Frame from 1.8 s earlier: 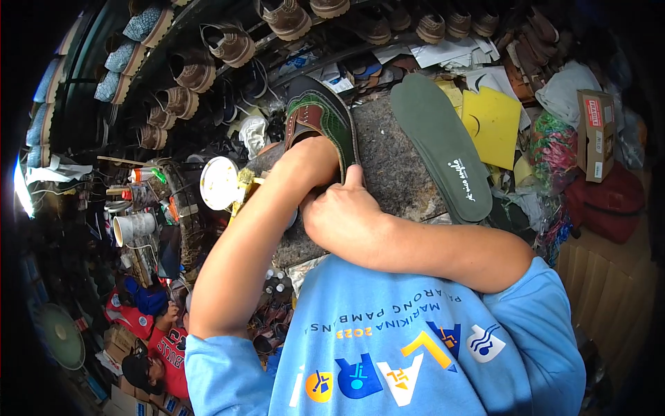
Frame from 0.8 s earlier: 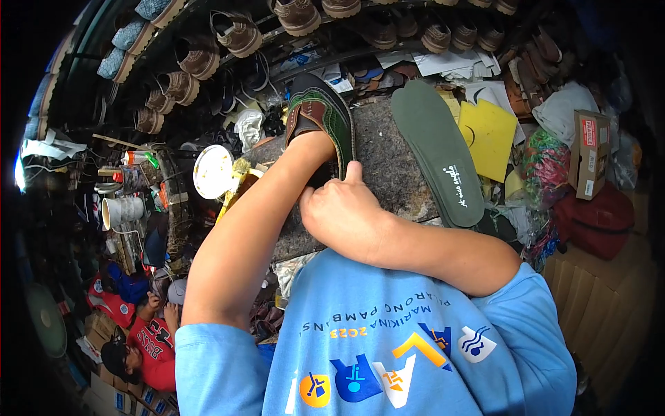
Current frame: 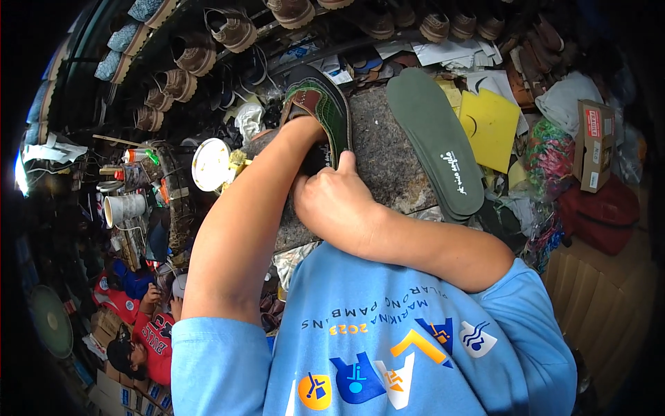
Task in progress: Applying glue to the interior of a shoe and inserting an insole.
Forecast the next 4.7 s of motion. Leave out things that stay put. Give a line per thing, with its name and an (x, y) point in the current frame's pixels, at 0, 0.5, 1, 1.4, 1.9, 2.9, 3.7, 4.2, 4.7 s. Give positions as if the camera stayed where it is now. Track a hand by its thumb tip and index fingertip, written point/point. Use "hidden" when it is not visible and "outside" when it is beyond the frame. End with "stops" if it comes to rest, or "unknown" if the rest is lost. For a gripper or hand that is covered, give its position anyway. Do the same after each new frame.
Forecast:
green and brown brogue shoe with green insole: (319, 121) (322, 122) (317, 120) (318, 133) (319, 141) (323, 137) (317, 124) stops
left hand: (327, 139)/(325, 139) (326, 138)/(324, 138) (324, 147)/(322, 146) (269, 183)/(295, 163) (314, 200)/(329, 185) (328, 219)/(333, 218) (336, 178)/(343, 173) (332, 172)/(335, 170) (333, 173)/(336, 173)
right hand: (312, 200)/(317, 200) (312, 202)/(317, 198) (313, 207)/(313, 200) (344, 218)/(341, 209) (363, 184)/(368, 177) (377, 202)/(379, 194) (362, 211)/(360, 195) (356, 203)/(350, 200) (355, 206)/(351, 202)

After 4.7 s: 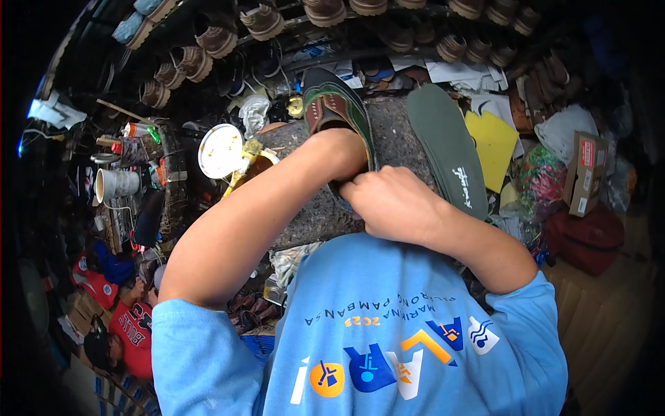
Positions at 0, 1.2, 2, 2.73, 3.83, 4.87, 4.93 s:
green and brown brogue shoe with green insole: (339, 125) (344, 128) (336, 138) (351, 139) (343, 147) stops
yellow glue brush: (242, 166) (242, 166) (242, 166) (242, 166) (181, 180) (189, 214) (149, 189)
left hand: (344, 175)/(345, 175) (357, 198)/(354, 187) (326, 225)/(339, 218) (291, 187)/(300, 158) (145, 203)/(150, 191) (139, 207)/(156, 213) (99, 201)/(115, 199)
right hand: (368, 208)/(363, 204) (402, 184)/(391, 168) (377, 187)/(382, 181) (376, 226)/(376, 217) (347, 132)/(337, 122) (353, 127)/(337, 125) (358, 128)/(338, 123)

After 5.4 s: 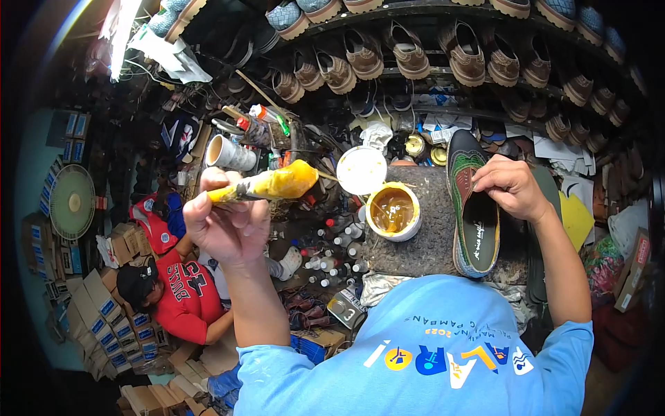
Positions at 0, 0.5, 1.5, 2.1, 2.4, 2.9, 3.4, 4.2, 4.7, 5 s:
yellow glue brush: (255, 187) (227, 187) (402, 254) (479, 229) (480, 229) (471, 238) (468, 229) (482, 236) (469, 239) (471, 225)
left hand: (198, 194)/(216, 177) (196, 240)/(183, 221) (346, 281)/(366, 244) (473, 243)/(480, 236) (473, 244)/(481, 235) (460, 244)/(468, 239) (468, 239)/(471, 237) (470, 231)/(471, 228) (474, 228)/(476, 227) (465, 225)/(473, 218)

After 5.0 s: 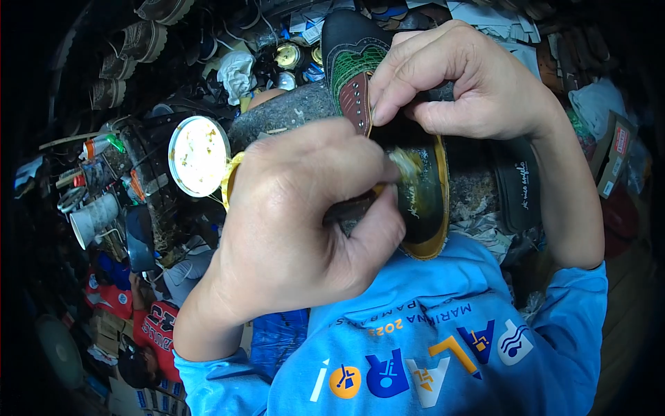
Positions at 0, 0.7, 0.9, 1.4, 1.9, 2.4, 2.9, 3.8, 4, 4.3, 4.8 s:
yellow glue brush: (390, 179) (393, 228) (404, 229) (422, 202) (405, 201) (408, 176) (411, 189) (415, 182) (412, 202) (412, 209) (417, 177)
left hand: (378, 201)/(391, 181) (381, 241)/(408, 223) (373, 245)/(406, 234) (364, 230)/(398, 220) (388, 271)/(391, 259) (399, 250)/(424, 222) (394, 260)/(422, 235) (423, 224)/(423, 212) (405, 229)/(400, 232) (407, 213)/(404, 208) (361, 218)/(405, 205)
right hand: (427, 116)/(388, 121) (441, 124)/(392, 121) (436, 123)/(387, 116) (450, 107)/(397, 105) (405, 116)/(363, 120) (416, 111)/(372, 115) (416, 109)/(372, 112) (421, 112)/(376, 117) (420, 110)/(377, 113) (415, 115)/(373, 122) (409, 115)/(365, 116)

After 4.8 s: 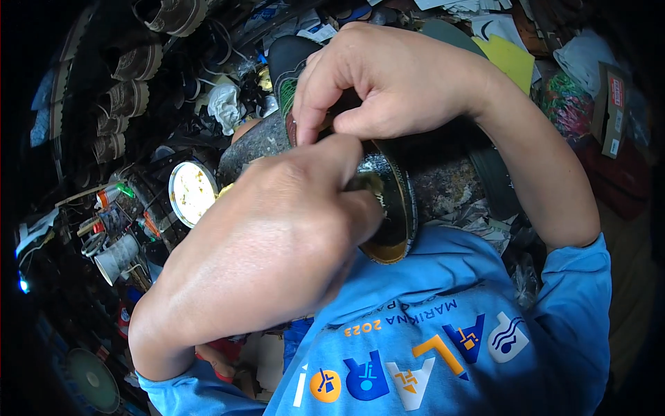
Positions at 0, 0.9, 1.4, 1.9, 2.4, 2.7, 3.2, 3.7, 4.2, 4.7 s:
green and brown brogue shoe with green insole: (348, 146) (355, 124) hidden hidden hidden hidden hidden hidden hidden hidden
yellow glue brush: (366, 185) (159, 262) (166, 283) (174, 265) (180, 259) (177, 267) (185, 255) (243, 217) (216, 246) (85, 363)
green and brown brogue shoe with bare tan interior: hidden hidden hidden hidden hidden hidden (344, 130) (351, 123) (348, 130) (355, 140)
left hand: (320, 232)/(355, 215) (139, 299)/(147, 299) (159, 318)/(171, 314) (163, 303)/(172, 295) (169, 311)/(172, 286) (173, 322)/(174, 293) (164, 295)/(172, 278) (214, 226)/(228, 239) (190, 253)/(199, 264) (92, 395)/(104, 399)
right hand: (351, 126)/(311, 138) (394, 227)/(420, 208) unknown

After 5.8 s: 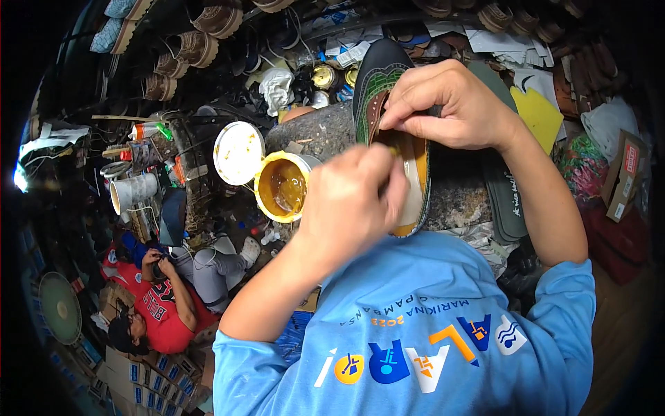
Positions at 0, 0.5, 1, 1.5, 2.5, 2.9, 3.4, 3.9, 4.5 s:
yellow glue brush: (391, 156) (378, 165) (389, 204) (370, 180) (361, 214) (384, 158) (383, 175) hidden hidden
left hand: (393, 166)/(390, 166) (387, 155)/(385, 151) (391, 206)/(384, 214) (380, 177)/(377, 177) (362, 216)/(387, 211) (346, 201)/(382, 191) (374, 203)/(385, 181) (388, 156)/(382, 155) (383, 163)/(377, 156)
right hand: (404, 124)/(388, 123) (403, 124)/(387, 119) (403, 127)/(389, 120) (410, 125)/(396, 120) (406, 131)/(394, 125) (396, 126)/(380, 119) (392, 127)/(378, 123) (398, 111)/(383, 105) (405, 108)/(390, 104)

